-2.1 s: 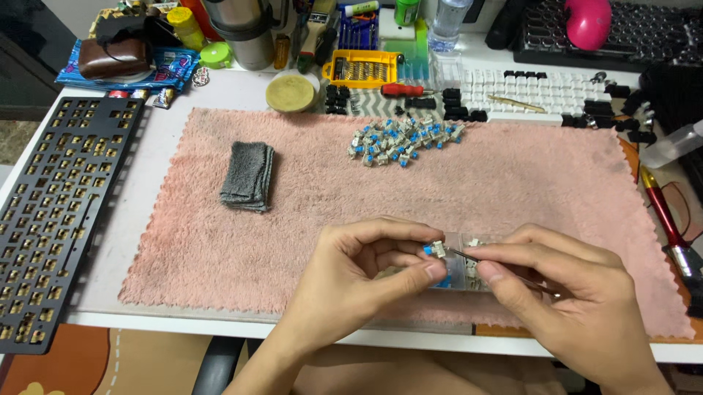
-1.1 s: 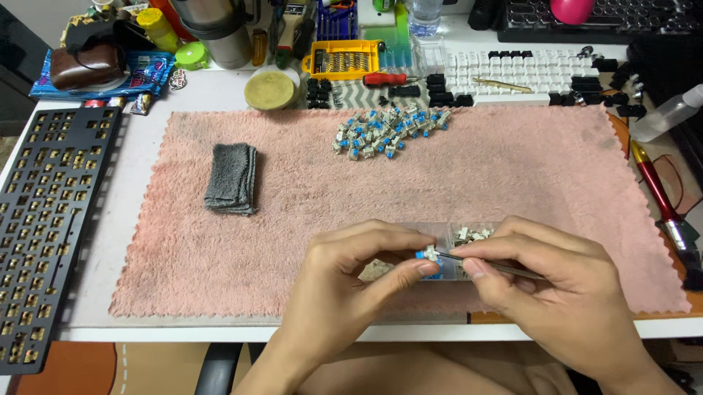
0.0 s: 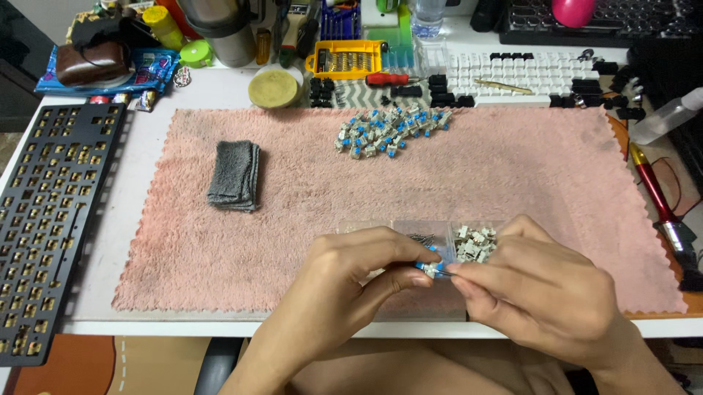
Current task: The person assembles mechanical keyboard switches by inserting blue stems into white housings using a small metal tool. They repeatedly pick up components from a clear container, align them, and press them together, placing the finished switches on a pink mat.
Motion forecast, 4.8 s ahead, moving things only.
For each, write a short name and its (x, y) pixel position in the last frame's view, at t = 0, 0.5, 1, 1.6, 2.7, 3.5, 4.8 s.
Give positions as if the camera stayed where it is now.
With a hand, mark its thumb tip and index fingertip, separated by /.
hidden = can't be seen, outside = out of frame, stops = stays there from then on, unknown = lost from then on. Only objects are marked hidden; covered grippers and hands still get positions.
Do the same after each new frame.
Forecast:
thin metal tweezers: (461, 276) (496, 263) (497, 278) (494, 273) (486, 271) (454, 266) (485, 232)
white and blue keyboard switch: (432, 268) (431, 246) (435, 252) (446, 244) (450, 247) (433, 259) hidden
left hand: (430, 280)/(436, 266) (425, 251)/(429, 246) (438, 266)/(435, 243) (440, 258)/(440, 241) (440, 266)/(444, 247) (442, 270)/(447, 259) (451, 259)/(459, 236)
right hand: (457, 283)/(452, 268) (469, 258)/(467, 250) (458, 271)/(450, 256) (453, 261)/(450, 266) (440, 263)/(451, 281) (462, 273)/(465, 268) (445, 244)/(436, 229)

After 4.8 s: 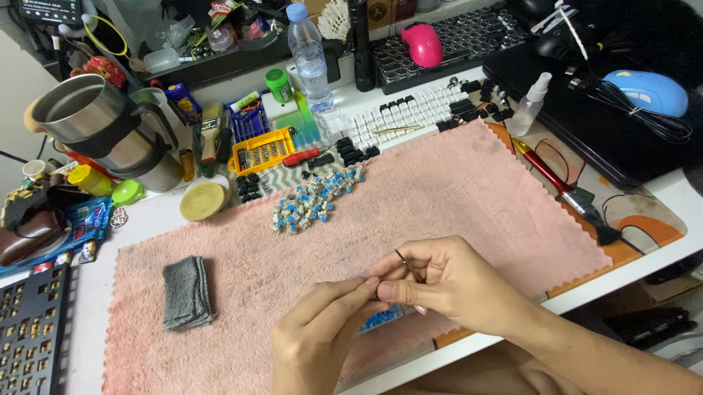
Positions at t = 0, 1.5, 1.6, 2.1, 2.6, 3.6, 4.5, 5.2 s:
thin metal tweezers: (409, 267) (419, 259) (431, 251) (459, 236) (437, 256) (399, 290) (394, 288) (413, 232)
left hand: (383, 304)/(378, 283) (345, 298)/(353, 286) (357, 307)/(368, 295) (360, 323)/(368, 300) (312, 338)/(314, 311) (294, 329)/(298, 322) (295, 327)/(299, 309) (288, 320)/(290, 300)
right hand: (378, 291)/(370, 279) (378, 274)/(372, 258) (388, 265)/(380, 247) (421, 252)/(408, 232) (436, 258)/(396, 238) (391, 304)/(400, 297) (385, 300)/(389, 290) (403, 245)/(396, 236)

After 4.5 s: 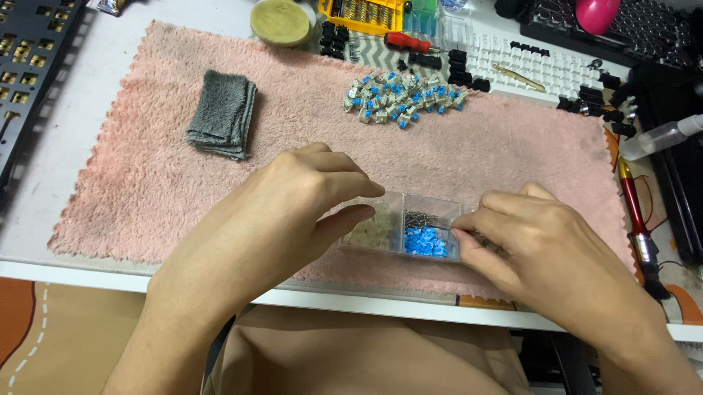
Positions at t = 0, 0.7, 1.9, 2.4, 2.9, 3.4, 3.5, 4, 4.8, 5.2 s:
thin metal tweezers: (470, 234) (545, 189) (514, 176) (512, 232) (504, 228) (529, 261) (534, 266) (529, 275) (494, 265) (484, 272)
white and blue keyboard switch: hidden hidden (460, 165) (466, 206) (448, 207) (456, 223) (462, 225) (449, 241) (468, 253) (456, 260)
left hand: (366, 216)/(377, 200) (365, 204)/(374, 184) (437, 206)/(458, 166) (468, 219)/(484, 197) (456, 223)/(452, 200) (459, 251)/(466, 183) (474, 250)/(480, 211) (467, 271)/(448, 233) (474, 268)/(482, 245) (464, 278)/(471, 259)
right hand: (454, 240)/(460, 232) (522, 196)/(516, 183) (459, 175)/(454, 169) (464, 219)/(448, 207) (503, 237)/(481, 230) (507, 257)/(489, 249) (505, 261)/(488, 250) (489, 272)/(484, 250) (498, 282)/(497, 264) (486, 290)/(488, 265)

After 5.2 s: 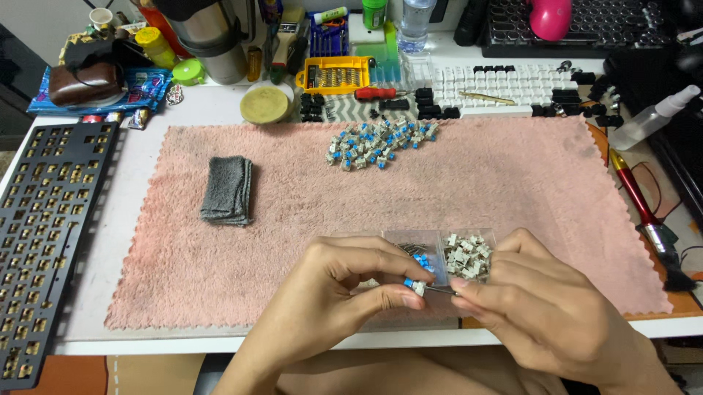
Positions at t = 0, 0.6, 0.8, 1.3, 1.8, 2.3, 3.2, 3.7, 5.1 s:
thin metal tweezers: (453, 292) (489, 272) (491, 279) (487, 295) (489, 299) (485, 295) (483, 255) (482, 236) (499, 215)
white and blue keyboard switch: (416, 286) (421, 251) (408, 253) (420, 264) (423, 263) (430, 262) (434, 277) (430, 251) hidden
left hand: (423, 302)/(431, 283) (415, 268)/(417, 249) (418, 272)/(417, 234) (424, 282)/(420, 260) (433, 279)/(430, 253) (435, 273)/(433, 253) (431, 285)/(441, 266) (435, 269)/(434, 242) (403, 253)/(423, 231)
right hand: (460, 309)/(452, 286) (466, 273)/(465, 256) (461, 276)/(461, 270) (452, 287)/(455, 279) (454, 289)/(462, 292) (451, 283)/(467, 296) (442, 278)/(458, 297) (483, 248)/(475, 248) (467, 237)/(464, 229)

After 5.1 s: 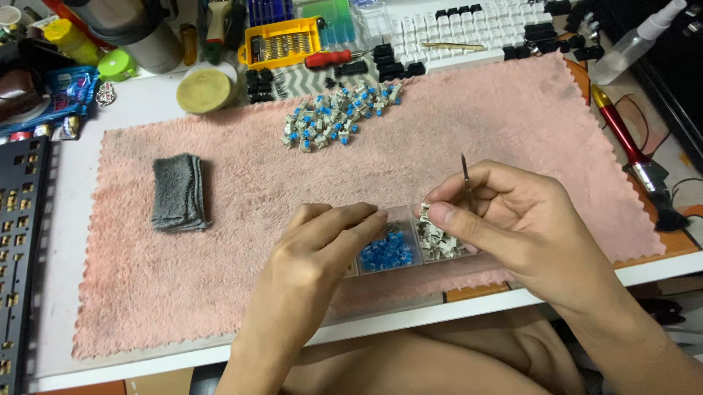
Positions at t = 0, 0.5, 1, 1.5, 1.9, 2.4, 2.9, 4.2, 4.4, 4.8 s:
thin metal tweezers: (467, 184) (462, 196) (482, 182) (497, 190) (496, 218) (414, 114) (395, 108) (429, 134) (420, 110) (440, 102)
white and blue keyboard switch: hidden hidden hidden hidden hidden hidden hidden (338, 173) (322, 145) (342, 125)
white and blue keyboard switch: hidden hidden hidden hidden hidden hidden (380, 104) (408, 165) stops
left hand: (363, 244)/(384, 216) (375, 235)/(378, 210) (398, 275)/(404, 243) (346, 266)/(352, 241) (329, 277)/(326, 269) (298, 254)/(274, 267) (315, 239)/(309, 230) (322, 171)/(349, 162) (318, 156)/(321, 139) (332, 127)/(342, 120)
right hand: (435, 214)/(431, 204) (428, 222)/(424, 211) (445, 209)/(444, 199) (469, 220)/(455, 200) (489, 244)/(463, 221) (390, 136)/(384, 119) (380, 119)/(380, 98) (409, 158)/(402, 139) (416, 122)/(392, 107) (410, 111)/(393, 95)

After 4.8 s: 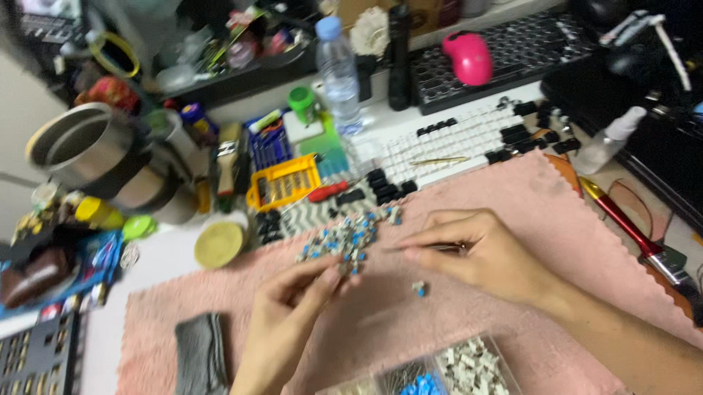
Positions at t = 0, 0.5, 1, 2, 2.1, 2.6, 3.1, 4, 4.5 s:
thin metal tweezers: (434, 247) (408, 257) (402, 272) (404, 276) (404, 277) (405, 274) (403, 274) (399, 280) (404, 282)
white and blue keyboard switch: (345, 268) (348, 287) (363, 285) (359, 288) (359, 289) (360, 287) (352, 284) (358, 284) (361, 286)
left hand: (335, 276)/(344, 260) (351, 304)/(344, 281) (372, 296)/(365, 281) (366, 299)/(367, 281) (367, 303)/(368, 281) (368, 299)/(367, 283) (363, 296)/(355, 266) (364, 294)/(367, 277) (367, 296)/(369, 281)
right hand: (407, 258)/(388, 245) (397, 265)/(381, 263) (393, 282)/(381, 277) (395, 283)/(386, 278) (398, 284)/(388, 281) (396, 283)/(389, 282) (395, 281)/(387, 276) (390, 288)/(382, 283) (393, 292)/(383, 288)

